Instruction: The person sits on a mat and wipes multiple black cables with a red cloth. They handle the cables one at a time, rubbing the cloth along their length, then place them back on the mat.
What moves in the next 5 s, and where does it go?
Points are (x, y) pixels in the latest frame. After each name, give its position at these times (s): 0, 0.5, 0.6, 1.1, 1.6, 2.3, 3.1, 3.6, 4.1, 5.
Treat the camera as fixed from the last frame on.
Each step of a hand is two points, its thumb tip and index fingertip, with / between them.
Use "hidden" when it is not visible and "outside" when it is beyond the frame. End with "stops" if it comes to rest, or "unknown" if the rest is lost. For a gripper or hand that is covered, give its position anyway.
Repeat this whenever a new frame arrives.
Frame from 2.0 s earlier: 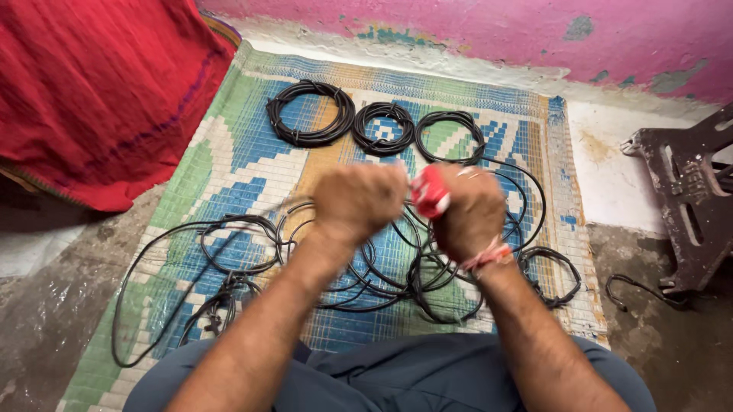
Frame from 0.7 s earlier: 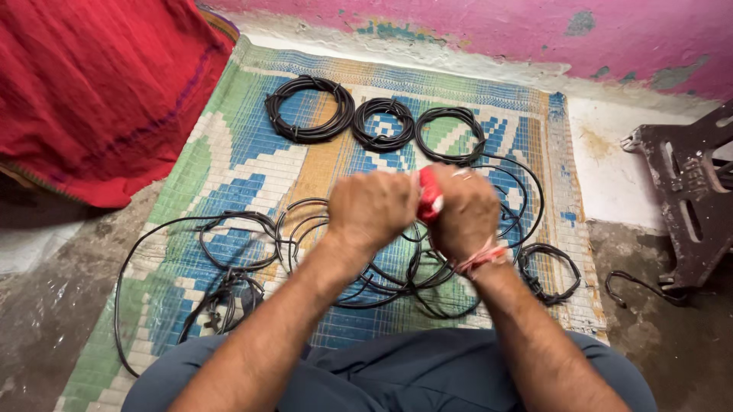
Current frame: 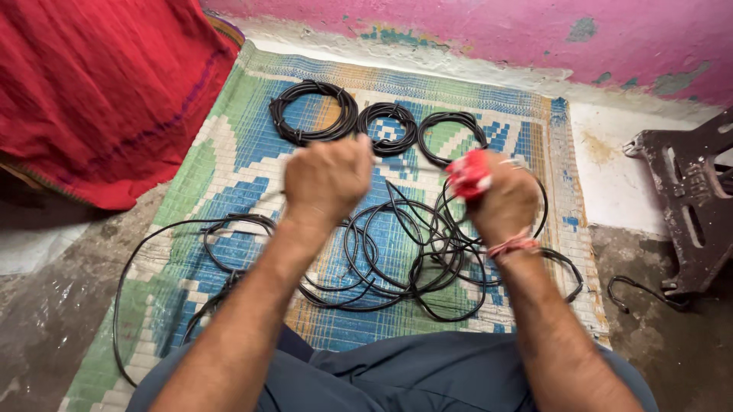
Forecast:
red cloth with white spots: (468, 175) (449, 183) (424, 204) (435, 188) (482, 173) (427, 209) (480, 168) (424, 203) (447, 186) (471, 199)
long loose black cable: (410, 165) (409, 177) (416, 200) (409, 180) (410, 163) (417, 200) (396, 157) (401, 159) (430, 155) (425, 149)
left hand: (372, 145)/(355, 179) (390, 145)/(371, 181) (407, 167)/(390, 191) (398, 155)/(376, 185) (361, 131)/(346, 172) (414, 171)/(390, 199) (356, 127)/(345, 159) (370, 123)/(348, 163) (436, 166)/(403, 194) (391, 172)/(393, 156)
right hand: (464, 170)/(472, 178) (433, 174)/(445, 173) (424, 187)/(429, 182) (436, 184)/(440, 185) (462, 164)/(477, 165) (415, 190)/(424, 181) (471, 167)/(480, 144) (430, 192)/(418, 184) (417, 194)/(419, 177) (494, 163)/(482, 192)

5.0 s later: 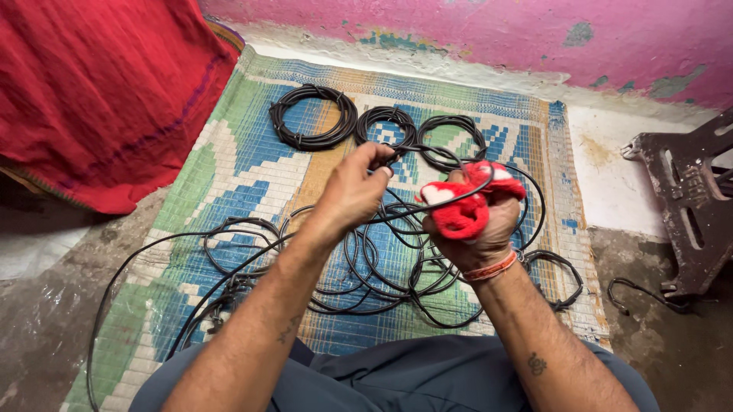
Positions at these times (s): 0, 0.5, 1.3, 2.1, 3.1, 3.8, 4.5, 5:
red cloth with white spots: (467, 200) (489, 189) (489, 185) (474, 196) (469, 195) (474, 185) (459, 195) (452, 202)
long loose black cable: (421, 150) (425, 142) (432, 154) (416, 151) (415, 151) (433, 167) (416, 160) (416, 155)
left hand: (388, 174)/(390, 158) (387, 161)/(401, 169) (407, 187)/(410, 188) (385, 163)/(388, 166) (386, 174)/(384, 168) (401, 175)/(398, 197) (390, 167)/(372, 186) (387, 142)/(392, 146)
right hand: (490, 164)/(478, 192) (540, 151)/(491, 156) (524, 148)/(506, 176) (483, 162)/(485, 160) (466, 173)/(465, 168) (465, 170)/(464, 166) (450, 183)/(451, 166) (442, 188)/(441, 171)

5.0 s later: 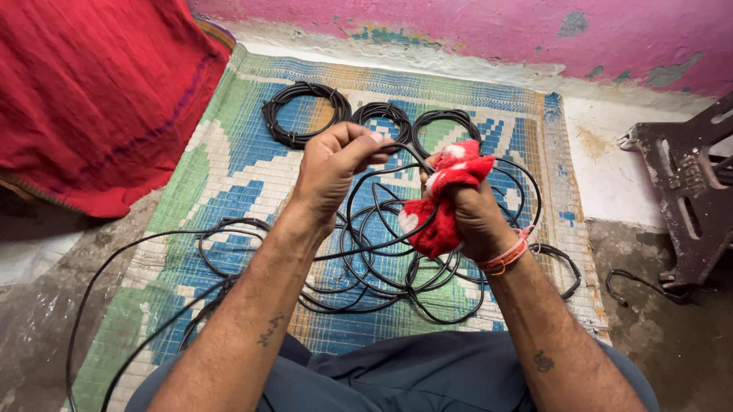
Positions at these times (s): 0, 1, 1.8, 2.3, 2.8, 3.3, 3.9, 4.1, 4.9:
red cloth with white spots: (444, 197) (449, 195) (416, 205) (626, 136) (425, 195) (489, 162) (524, 181) (456, 188) (491, 186)
long loose black cable: (407, 150) (411, 141) (371, 153) (412, 170) (388, 186) (416, 131) (478, 206) (431, 205) (455, 207)
left hand: (377, 138)/(381, 142) (427, 192)/(436, 182) (362, 120)/(371, 128) (270, 94)/(233, 135) (404, 170)/(393, 192) (381, 130)/(376, 173) (478, 210)/(457, 227) (448, 206)/(428, 222) (457, 217)/(444, 220)
right hand: (434, 183)/(433, 165) (459, 152)/(431, 145) (418, 185)/(403, 171) (647, 141)/(611, 153) (402, 197)/(414, 158) (478, 161)/(465, 150) (547, 114)/(515, 109) (464, 160)/(444, 157) (509, 150)/(492, 156)

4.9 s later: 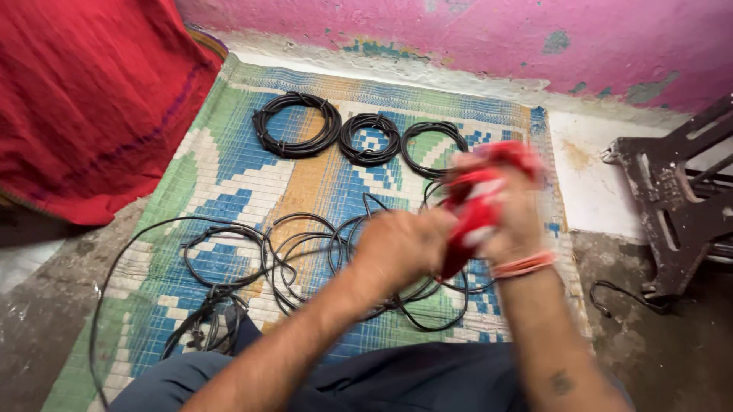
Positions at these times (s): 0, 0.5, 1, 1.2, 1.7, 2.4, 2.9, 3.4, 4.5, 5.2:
red cloth with white spots: (483, 200) (450, 207) (435, 225) (520, 198) (514, 202) (449, 199) (439, 197) (444, 196) (551, 199) (547, 186)
long loose black cable: (449, 220) (428, 206) (415, 228) (446, 192) (441, 185) (414, 206) (413, 210) (414, 207) (455, 212) (424, 184)
left hand: (451, 230)/(437, 232) (466, 241)/(427, 237) (427, 231)/(410, 239) (405, 206)/(388, 227) (390, 191)/(363, 216) (409, 199)/(392, 225) (417, 200)/(398, 230) (420, 198)/(402, 226) (444, 222)/(411, 256) (416, 202)/(394, 241)
right hand: (501, 165)/(484, 171) (460, 179)/(445, 173) (446, 182)/(439, 199) (554, 154)/(549, 171) (552, 159)/(540, 167) (453, 177)/(436, 186) (449, 169)/(434, 174) (446, 167)/(434, 174) (612, 149)/(589, 171) (562, 155)/(530, 158)

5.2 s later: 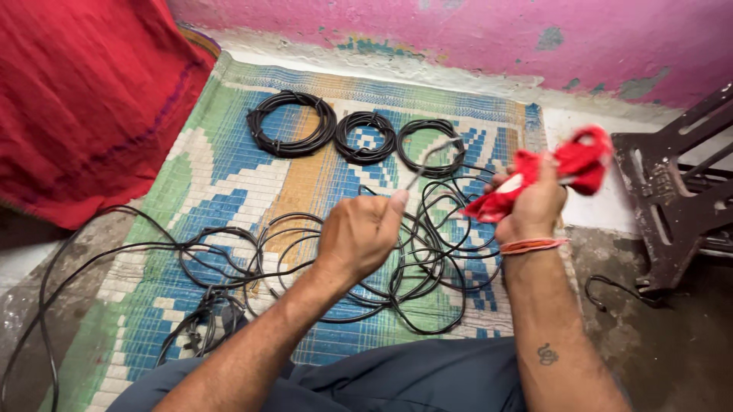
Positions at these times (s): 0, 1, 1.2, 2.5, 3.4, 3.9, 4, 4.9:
red cloth with white spots: (538, 177) (401, 182) (413, 184) (409, 173) (401, 179) (403, 178) (438, 169) (408, 180)
long loose black cable: (415, 179) (407, 210) (415, 218) (403, 201) (394, 211) (394, 207) (419, 196) (400, 202)
left hand: (407, 197)/(387, 236) (417, 208)/(402, 236) (422, 221)/(404, 246) (403, 196)/(392, 229) (400, 204)/(388, 230) stops
right hand: (553, 146)/(521, 150) (424, 178)/(399, 178) (431, 170)/(407, 168) (420, 170)/(389, 165) (412, 179)/(389, 175) (418, 173)/(395, 166) (454, 152)/(430, 146) (421, 177)/(402, 167)

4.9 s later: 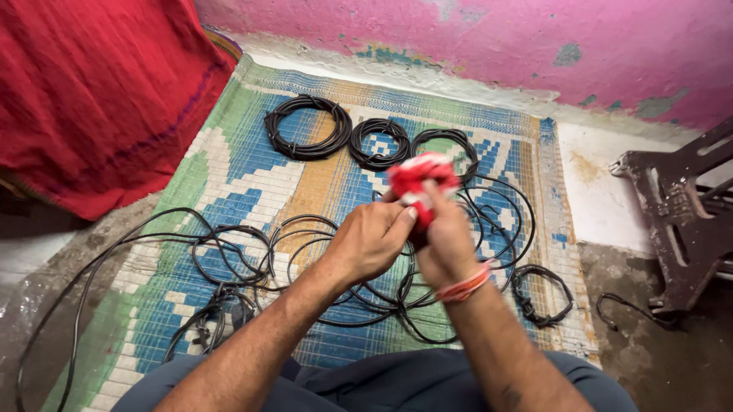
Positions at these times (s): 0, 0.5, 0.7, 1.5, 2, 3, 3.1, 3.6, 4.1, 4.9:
red cloth with white spots: (420, 187) (414, 183) (475, 183) (415, 191) (415, 190) (424, 188) (460, 175) (459, 172) (444, 175) (475, 180)
long loose black cable: (412, 208) (404, 212) (446, 209) (402, 215) (402, 214) (405, 213) (430, 200) (429, 204) (418, 197) (443, 210)
left hand: (414, 213)/(400, 239) (410, 211)/(396, 240) (423, 220)/(398, 248) (409, 210)/(395, 237) (409, 209)/(393, 234) (415, 207)/(404, 228) (416, 206)/(404, 227) (416, 204)/(407, 225) (413, 201)/(405, 223) (428, 213)/(414, 231)
right hand: (434, 184)/(415, 174) (428, 185)/(404, 177) (499, 156)/(467, 151) (426, 185)/(409, 175) (423, 195)/(400, 190) (436, 188)/(417, 174) (479, 164)/(450, 154) (478, 167)/(452, 155) (454, 176)/(427, 167) (496, 174)/(470, 165)

